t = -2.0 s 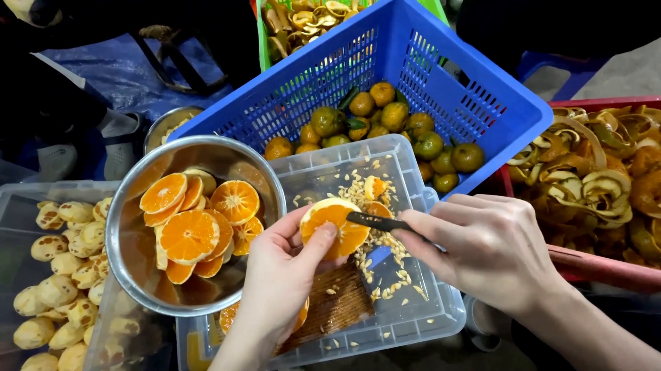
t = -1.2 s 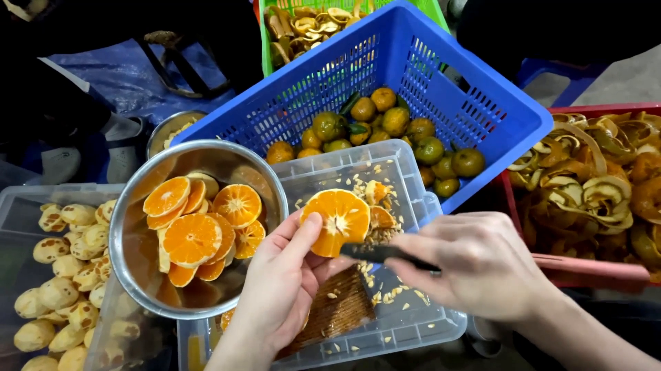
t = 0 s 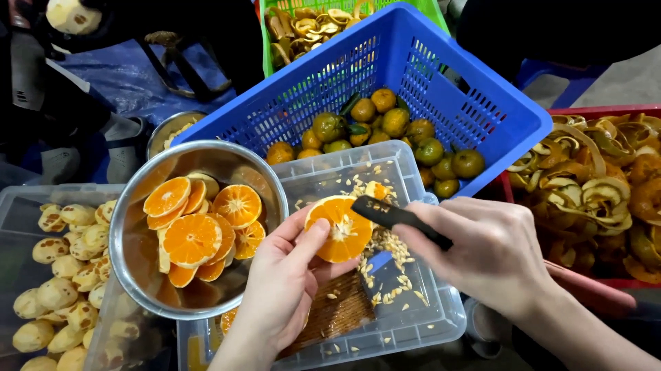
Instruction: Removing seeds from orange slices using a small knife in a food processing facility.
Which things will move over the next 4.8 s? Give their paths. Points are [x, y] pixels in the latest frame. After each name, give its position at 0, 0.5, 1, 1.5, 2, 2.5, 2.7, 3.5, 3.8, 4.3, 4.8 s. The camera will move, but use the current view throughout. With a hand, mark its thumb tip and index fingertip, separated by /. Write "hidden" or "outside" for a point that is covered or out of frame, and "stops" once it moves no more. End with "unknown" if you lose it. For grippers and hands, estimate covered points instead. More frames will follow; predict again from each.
knife with dark blade and pink handle: [407, 221] [407, 223] [406, 224] [403, 231] [410, 225] [409, 229] [408, 236] [403, 224] [396, 241] [399, 235] [397, 248]
left hand: [325, 225]/[332, 208] [326, 226]/[328, 210] [338, 231]/[326, 222] [335, 232]/[321, 220] [332, 228]/[324, 218] [331, 229]/[328, 220] [329, 228]/[325, 220] [332, 230]/[323, 211] [332, 233]/[321, 221] [335, 233]/[326, 220] [331, 231]/[326, 225]
right hand: [403, 220]/[405, 224] [407, 228]/[409, 232] [402, 227]/[404, 225] [401, 233]/[411, 232] [408, 225]/[415, 230] [402, 229]/[411, 232] [399, 234]/[406, 234] [398, 227]/[406, 240] [391, 245]/[394, 241] [394, 238]/[400, 235] [392, 254]/[391, 246]

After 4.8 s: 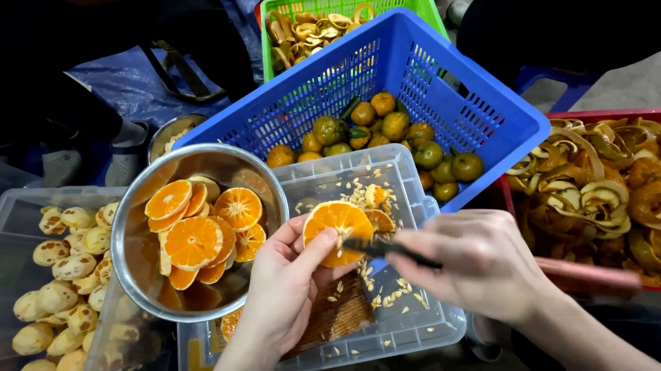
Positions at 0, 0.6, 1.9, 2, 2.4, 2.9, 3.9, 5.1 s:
knife with dark blade and pink handle: [398, 250] [415, 223] [409, 223] [408, 224] [403, 246] [408, 229] [413, 232] [408, 235]
left hand: [332, 233]/[327, 228] [324, 228]/[315, 223] [338, 238]/[331, 209] [338, 238]/[331, 209] [343, 241]/[341, 214] [334, 237]/[330, 217] [330, 232]/[318, 221] [322, 227]/[317, 221]
right hand: [393, 256]/[391, 248] [414, 228]/[423, 238] [407, 222]/[418, 238] [406, 223]/[418, 238] [397, 246]/[415, 252] [407, 234]/[409, 238] [411, 237]/[417, 244] [404, 234]/[415, 241]

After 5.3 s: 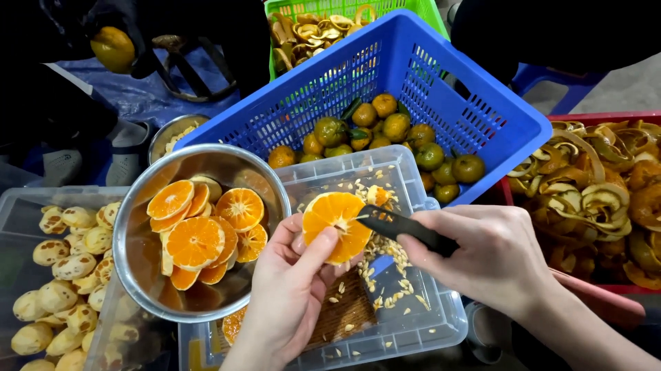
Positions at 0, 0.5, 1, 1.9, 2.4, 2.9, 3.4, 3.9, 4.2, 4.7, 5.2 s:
knife with dark blade and pink handle: [413, 230] [407, 238] [408, 235] [409, 238] [410, 242] [408, 244] [402, 249] [421, 216] [409, 228] [393, 267] [401, 248]
large orange slice: [337, 227] [336, 228] [340, 230] [338, 233] [336, 233] [339, 234] [340, 234] [334, 226] [313, 220] [322, 233] [313, 223]
left hand: [329, 233]/[318, 222] [329, 234]/[318, 224] [335, 235]/[320, 231] [340, 238]/[327, 218] [334, 234]/[329, 214] [339, 237]/[328, 217] [345, 237]/[321, 211] [316, 227]/[306, 200] [288, 219]/[286, 202] [298, 222]/[295, 205] [301, 220]/[296, 205]
right hand: [413, 228]/[421, 244] [400, 241]/[403, 241] [403, 237]/[408, 244] [407, 239]/[420, 253] [403, 245]/[412, 251] [404, 246]/[411, 249] [397, 257]/[406, 271] [415, 229]/[427, 227] [411, 230]/[416, 242] [387, 270]/[405, 268] [372, 261]/[388, 257]

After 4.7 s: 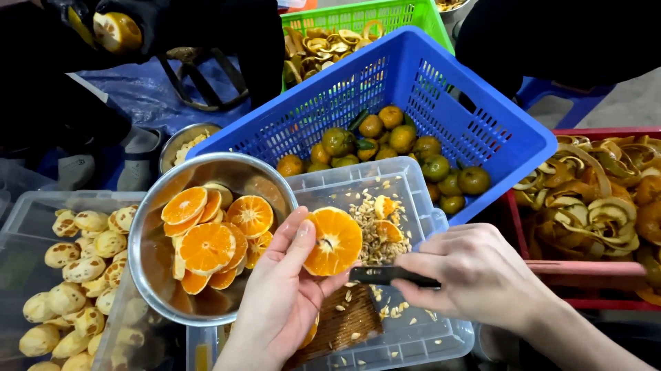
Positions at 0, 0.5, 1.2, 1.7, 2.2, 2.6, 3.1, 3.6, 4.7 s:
knife with dark blade and pink handle: [401, 275] [409, 257] [416, 306] [426, 280] [398, 231] [406, 235] [404, 240] [404, 254] [392, 252]
large orange slice: [330, 241] [322, 230] [372, 256] [387, 230] [346, 257] [346, 257] [247, 223] [192, 244] [192, 244]
small orange slice: hidden hidden hidden hidden hidden hidden [276, 328] [276, 328] [298, 313]
left hand: [308, 229]/[306, 212] [311, 227]/[306, 213] [394, 281]/[410, 263] [352, 260]/[330, 252] [340, 260]/[341, 253] [337, 265]/[339, 253] [242, 228]/[251, 221] [167, 235]/[157, 213] [309, 337]/[314, 292]
right hand: [395, 278]/[413, 276] [380, 270]/[395, 265] [383, 279]/[401, 289] [391, 238]/[377, 236] [407, 234]/[404, 217] [419, 237]/[435, 248] [405, 238]/[394, 228] [403, 241]/[431, 258] [386, 241]/[374, 243]

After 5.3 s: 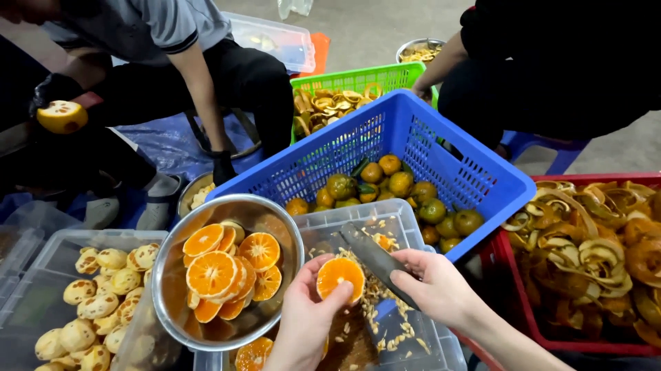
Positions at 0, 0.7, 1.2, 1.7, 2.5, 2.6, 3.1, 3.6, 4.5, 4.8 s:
knife with dark blade and pink handle: [387, 271] [392, 262] [390, 262] [385, 266] [393, 265] [388, 264] [395, 257] [395, 260] [393, 269] [393, 268]
small orange slice: [340, 280] [266, 241] stops
small orange slice: [294, 351] [294, 351] [294, 351] outside [357, 258] [352, 256] [339, 250] stops
left hand: [350, 284]/[334, 258] [253, 241]/[267, 220] outside/[237, 356] outside/[276, 359] [360, 285]/[347, 256] [357, 283]/[347, 256] [347, 273]/[342, 260] [349, 275]/[343, 257] stops
right hand: [395, 274]/[377, 267] [397, 267]/[394, 249] [392, 262]/[389, 244] [386, 263]/[382, 251] [399, 265]/[395, 249] [400, 268]/[392, 258] [399, 267]/[404, 261] [403, 264]/[405, 259] [399, 272]/[405, 270] [400, 272]/[404, 267]

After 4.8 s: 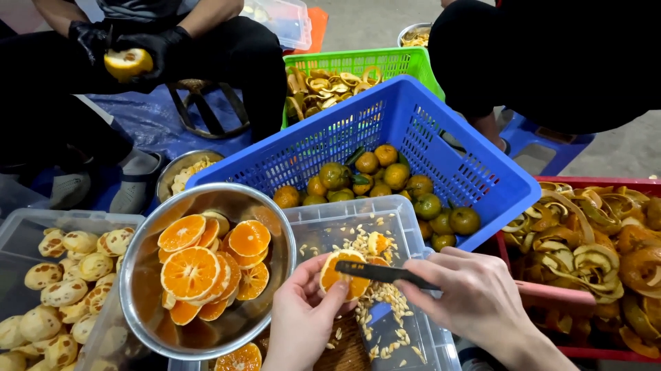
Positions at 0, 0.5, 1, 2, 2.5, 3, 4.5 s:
knife with dark blade and pink handle: [395, 275] [402, 267] [396, 275] [394, 272] [388, 262] [384, 255] [390, 275]
small orange slice: [345, 274] [340, 267] [340, 265] [338, 265] [331, 272] [324, 280] [336, 263]
left hand: [347, 282]/[338, 258] [334, 269]/[329, 256] [337, 271]/[332, 262] [364, 286]/[343, 253] unknown

